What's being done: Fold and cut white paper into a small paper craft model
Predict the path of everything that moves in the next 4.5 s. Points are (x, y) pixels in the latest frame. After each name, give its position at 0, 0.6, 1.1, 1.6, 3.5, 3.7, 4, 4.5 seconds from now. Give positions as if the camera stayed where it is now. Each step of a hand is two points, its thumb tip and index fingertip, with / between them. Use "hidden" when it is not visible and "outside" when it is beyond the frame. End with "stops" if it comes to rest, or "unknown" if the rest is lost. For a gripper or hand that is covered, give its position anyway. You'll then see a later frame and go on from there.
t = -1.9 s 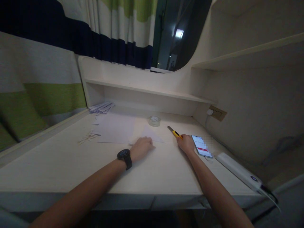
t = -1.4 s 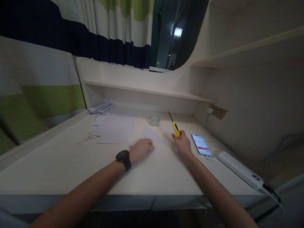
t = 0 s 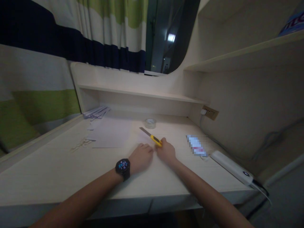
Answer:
yellow utility knife: (154, 139) (161, 142) (160, 137) (167, 133) (175, 137) stops
left hand: (153, 155)/(152, 157) (144, 134)/(145, 134) (147, 142)/(146, 145) (151, 141)/(151, 146) unknown
right hand: (158, 146)/(161, 143) (165, 146)/(166, 141) (163, 139)/(161, 130) (155, 136)/(152, 136) (162, 145)/(162, 143) stops

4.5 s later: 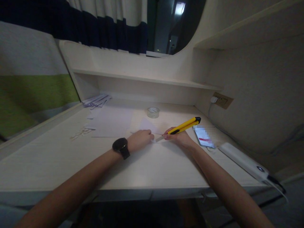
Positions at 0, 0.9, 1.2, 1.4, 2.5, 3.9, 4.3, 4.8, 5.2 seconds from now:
yellow utility knife: (181, 128) (180, 128) (180, 128) (180, 128) (181, 129) (187, 128) (188, 123) (185, 127) (181, 130)
left hand: (152, 141)/(152, 142) (154, 141)/(150, 141) (153, 141)/(150, 142) (153, 141)/(151, 142) (153, 141)/(151, 143) (152, 135)/(151, 138) (149, 135)/(152, 137) (149, 138)/(151, 139) (150, 139)/(151, 141)
right hand: (165, 137)/(166, 134) (164, 137)/(165, 134) (164, 137)/(165, 135) (164, 137)/(164, 135) (164, 137)/(165, 134) (167, 133)/(167, 131) (174, 124)/(173, 125) (167, 132)/(168, 128) (163, 137)/(163, 134)

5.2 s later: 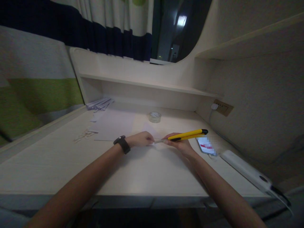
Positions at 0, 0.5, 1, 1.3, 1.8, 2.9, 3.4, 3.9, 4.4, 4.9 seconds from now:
yellow utility knife: (183, 136) (183, 137) (183, 137) (184, 139) (183, 141) (184, 140) (189, 132) (192, 131) (194, 130) (192, 133)
left hand: (152, 144)/(152, 146) (153, 144)/(152, 147) (153, 144)/(152, 147) (154, 144)/(153, 146) (155, 142)/(154, 145) (153, 145)/(153, 147) (149, 140)/(150, 137) (151, 140)/(152, 140) (159, 143)/(161, 144) (165, 132)/(165, 132)
right hand: (165, 142)/(166, 139) (166, 143)/(165, 140) (165, 143)/(165, 140) (164, 144)/(163, 142) (163, 142)/(162, 141) (164, 144)/(163, 142) (173, 131)/(174, 130) (177, 128)/(176, 129) (178, 127)/(177, 129) (172, 132)/(172, 131)

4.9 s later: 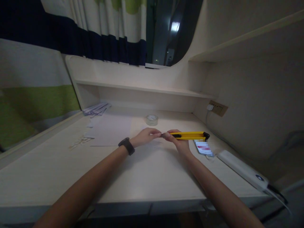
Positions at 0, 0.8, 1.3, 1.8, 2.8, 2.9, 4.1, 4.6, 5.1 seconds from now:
yellow utility knife: (186, 136) (168, 140) (167, 136) (174, 134) (174, 143) stops
folded white paper: (150, 137) (148, 136) (148, 132) (147, 134) (146, 138) (144, 138) (145, 132) (145, 139) (145, 146)
left hand: (161, 135)/(162, 135) (149, 135)/(148, 135) (152, 127)/(153, 125) unknown
right hand: (168, 135)/(168, 133) (173, 143)/(170, 137) (169, 142)/(166, 135) (174, 137)/(176, 139) (161, 143)/(159, 141) (157, 146)/(154, 145) (156, 136)/(159, 122) (154, 137)/(153, 138) (152, 143)/(151, 144)

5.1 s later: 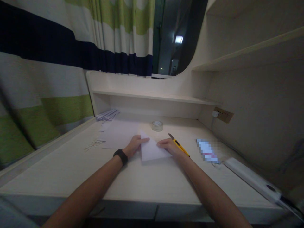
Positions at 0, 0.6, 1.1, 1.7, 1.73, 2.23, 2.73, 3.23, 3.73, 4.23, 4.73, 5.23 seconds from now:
folded white paper: (152, 149) (140, 142) (148, 150) (157, 166) (158, 167) (163, 163) (151, 141) (149, 139) (150, 137) stops
left hand: (150, 140)/(149, 143) (138, 131)/(137, 133) (147, 138)/(146, 139) (149, 157)/(148, 158) (149, 157)/(148, 158) (141, 153)/(141, 156) (148, 139)/(147, 144) (147, 135)/(147, 140) (146, 134)/(150, 136) (150, 139)/(152, 138) (153, 143)/(153, 140) (152, 142)/(153, 138)
right hand: (158, 147)/(157, 148) (161, 144)/(160, 147) (156, 146)/(157, 150) (164, 158)/(163, 159) (164, 158)/(163, 159) (168, 155)/(168, 156) (158, 141)/(157, 140) (154, 151)/(153, 138) (154, 147)/(154, 138) (153, 146)/(154, 138) (152, 146)/(152, 140) (153, 143)/(154, 139)

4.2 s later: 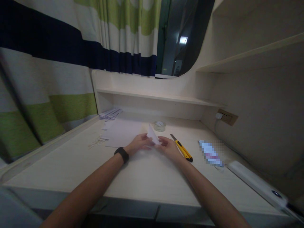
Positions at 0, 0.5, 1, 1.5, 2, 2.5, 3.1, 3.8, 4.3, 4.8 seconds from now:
folded white paper: (153, 135) (152, 135) (153, 136) (150, 136) (154, 137) (155, 140) (156, 138) (155, 141) (158, 137) (158, 137)
left hand: (153, 139)/(155, 138) (155, 143)/(156, 140) (155, 141)/(155, 138) (152, 137)/(153, 136) (156, 143)/(155, 134) (151, 139)/(153, 134) (145, 134)/(147, 132) (143, 138)/(146, 135) (148, 140)/(149, 137) (148, 137)/(148, 137)
right hand: (155, 146)/(157, 138) (155, 146)/(154, 140) (156, 143)/(156, 138) (162, 137)/(161, 133) (155, 144)/(159, 132) (165, 137)/(165, 135) (167, 139)/(166, 134) (169, 150)/(163, 142) (169, 139)/(168, 140) (170, 139)/(170, 138)

